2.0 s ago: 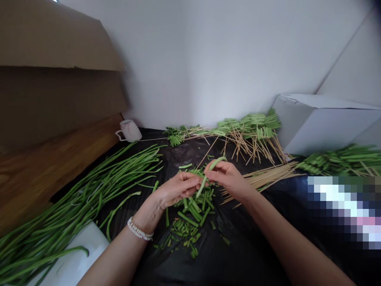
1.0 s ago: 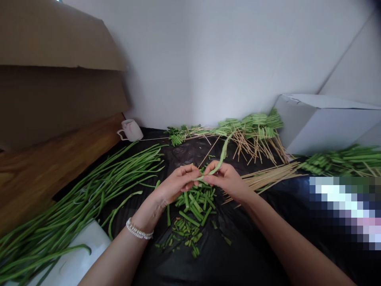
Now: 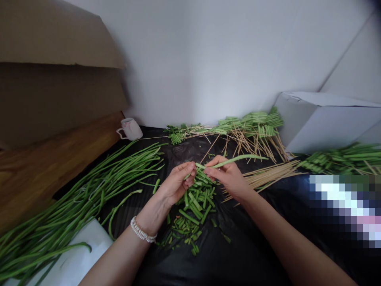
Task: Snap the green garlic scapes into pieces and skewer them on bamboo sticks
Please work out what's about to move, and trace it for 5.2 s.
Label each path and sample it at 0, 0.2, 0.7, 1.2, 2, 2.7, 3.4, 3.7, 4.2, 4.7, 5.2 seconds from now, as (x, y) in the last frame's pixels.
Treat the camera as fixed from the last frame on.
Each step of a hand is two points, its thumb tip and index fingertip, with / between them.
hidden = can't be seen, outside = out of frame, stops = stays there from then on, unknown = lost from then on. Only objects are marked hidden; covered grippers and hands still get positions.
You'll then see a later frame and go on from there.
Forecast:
green garlic scape: (227, 162) (229, 162) (214, 159) (210, 162) (214, 166) (209, 166) (213, 167) (207, 170) (197, 179) (195, 174) (184, 172)
left hand: (195, 163)/(192, 169) (185, 156)/(181, 160) (204, 178)/(198, 181) (205, 179)/(202, 181) (197, 167)/(197, 172) (207, 180)/(203, 180) (183, 156)/(183, 162) (202, 171)/(198, 176) (202, 170)/(200, 179) (200, 176)/(198, 179) (191, 160)/(191, 166)
right hand: (205, 171)/(208, 171) (202, 174)/(204, 174) (209, 165)/(209, 167) (204, 171)/(204, 172) (204, 172)/(206, 173) (203, 171)/(206, 174) (205, 171)/(206, 169) (203, 174)/(203, 171) (205, 171)/(204, 172) (204, 180)/(203, 181) (211, 165)/(210, 171)

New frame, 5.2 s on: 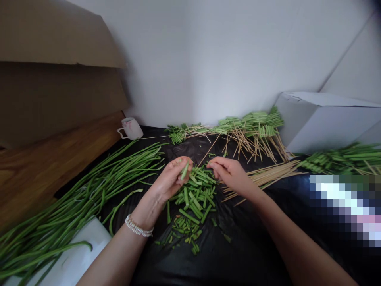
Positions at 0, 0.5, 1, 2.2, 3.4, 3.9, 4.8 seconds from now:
green garlic scape: (185, 172) (177, 169) (179, 171) (194, 171) (183, 166) (183, 166) (189, 164)
bamboo skewer: hidden (240, 177) (233, 171) (215, 187) (240, 187) (240, 189) (240, 194)
left hand: (191, 160)/(191, 166) (180, 158)/(181, 159) (182, 161)/(183, 158) (199, 168)/(197, 168) (186, 160)/(185, 159) (188, 159)/(186, 161) (192, 162)/(191, 166)
right hand: (212, 165)/(210, 171) (236, 173)/(232, 175) (228, 168)/(225, 171) (200, 176)/(193, 176) (208, 172)/(203, 169) (209, 172)/(203, 170) (210, 177)/(204, 177)

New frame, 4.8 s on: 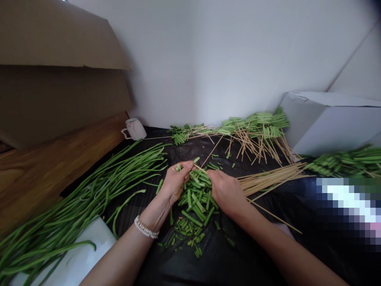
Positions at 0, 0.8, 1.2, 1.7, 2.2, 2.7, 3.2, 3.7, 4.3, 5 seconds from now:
green garlic scape: (192, 164) (200, 171) (194, 165) (201, 170) (191, 178) (195, 181) (199, 177) (182, 158) stops
bamboo skewer: (244, 196) (243, 200) (235, 189) (230, 188) (217, 189) (219, 193) (223, 188) (229, 182) (234, 184) (236, 184)
left hand: (195, 163)/(195, 167) (203, 167)/(202, 174) (197, 163)/(197, 170) (207, 171)/(206, 172) (193, 165)/(195, 158) (196, 166)/(199, 164) (208, 176)/(205, 172) (185, 159)/(185, 157) stops
right hand: (213, 178)/(207, 178) (212, 179)/(207, 179) (211, 176)/(207, 179) (210, 174)/(207, 177) (198, 184)/(201, 188) (203, 184)/(204, 187) (206, 180)/(206, 183) (207, 175)/(203, 177) (215, 176)/(207, 167) (215, 176)/(207, 167)

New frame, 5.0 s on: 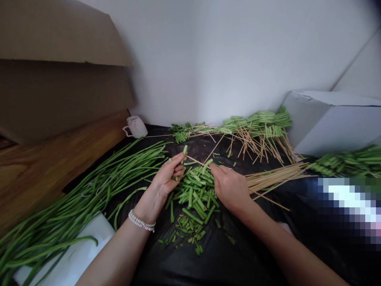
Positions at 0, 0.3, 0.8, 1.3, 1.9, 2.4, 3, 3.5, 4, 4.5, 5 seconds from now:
green garlic scape: (185, 153) (186, 154) (189, 156) (188, 156) (191, 157) (198, 162) (205, 164) (193, 182) (201, 180) (194, 166) (183, 157)
bamboo skewer: (237, 183) (238, 185) (239, 187) (239, 187) (238, 189) (236, 188) (229, 182) (210, 192) (222, 185) (225, 184) (225, 179)
left hand: (186, 156)/(184, 155) (188, 157)/(186, 157) (190, 159)/(188, 160) (190, 158)/(186, 161) (193, 161)/(187, 164) (198, 165)/(194, 169) (191, 159)/(195, 159) (193, 162)/(204, 157) (196, 162)/(201, 164) (196, 162)/(195, 161) (183, 156)/(185, 154)
right hand: (216, 175)/(209, 165) (217, 177)/(208, 167) (216, 179)/(209, 170) (217, 178)/(209, 169) (216, 180)/(208, 172) (215, 179)/(208, 173) (214, 173)/(207, 168) (196, 187)/(199, 188) (209, 173)/(210, 178) (209, 178)/(209, 171) (215, 175)/(211, 173)

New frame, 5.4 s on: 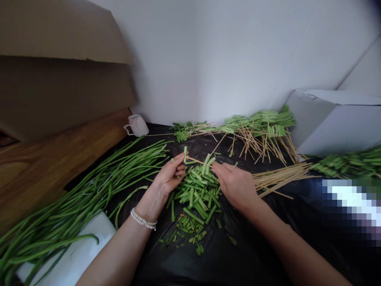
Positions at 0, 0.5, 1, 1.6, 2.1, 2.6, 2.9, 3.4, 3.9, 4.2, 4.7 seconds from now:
green garlic scape: (185, 156) (187, 156) (188, 156) (189, 155) (189, 155) (190, 156) (191, 157) (192, 157) (206, 168) (206, 168) (217, 163)
bamboo skewer: (238, 178) (243, 181) (244, 182) (244, 183) (244, 184) (243, 186) (243, 188) (241, 188) (238, 186) (239, 186) (247, 183)
left hand: (187, 156)/(186, 154) (188, 156)/(187, 155) (189, 157)/(187, 155) (190, 157)/(188, 156) (190, 157)/(189, 156) (191, 158)/(188, 159) (193, 159)/(189, 162) (194, 158)/(191, 163) (208, 167)/(204, 171) (208, 168)/(205, 171) (190, 156)/(186, 157)
right hand: (217, 171)/(211, 165) (218, 172)/(213, 168) (219, 171)/(214, 168) (219, 172)/(214, 170) (219, 173)/(215, 171) (217, 174)/(214, 174) (218, 176)/(214, 176) (217, 176)/(212, 175) (216, 175)/(211, 176) (216, 175)/(212, 177) (224, 170)/(220, 172)

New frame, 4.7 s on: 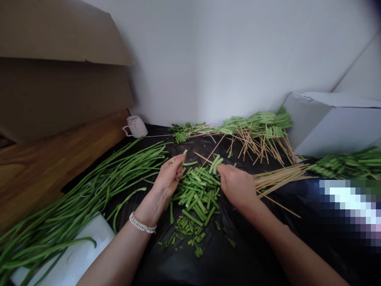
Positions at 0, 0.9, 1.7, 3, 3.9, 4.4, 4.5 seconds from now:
green garlic scape: (215, 164) (211, 166) (209, 169) (208, 170) (207, 169) stops
bamboo skewer: (245, 184) (241, 184) (239, 185) (240, 187) (236, 188) (236, 187) (231, 186)
left hand: (189, 158)/(185, 158) (183, 161)/(184, 156) (185, 160)/(186, 154) (187, 160)/(187, 159) (204, 171)/(201, 171) (193, 160)/(199, 163) (180, 153)/(194, 158)
right hand: (223, 172)/(219, 174) (218, 173)/(215, 176) (216, 175)/(213, 178) (216, 177)/(213, 179) (214, 178)/(210, 178) (215, 175)/(212, 179) (213, 175)/(211, 180)

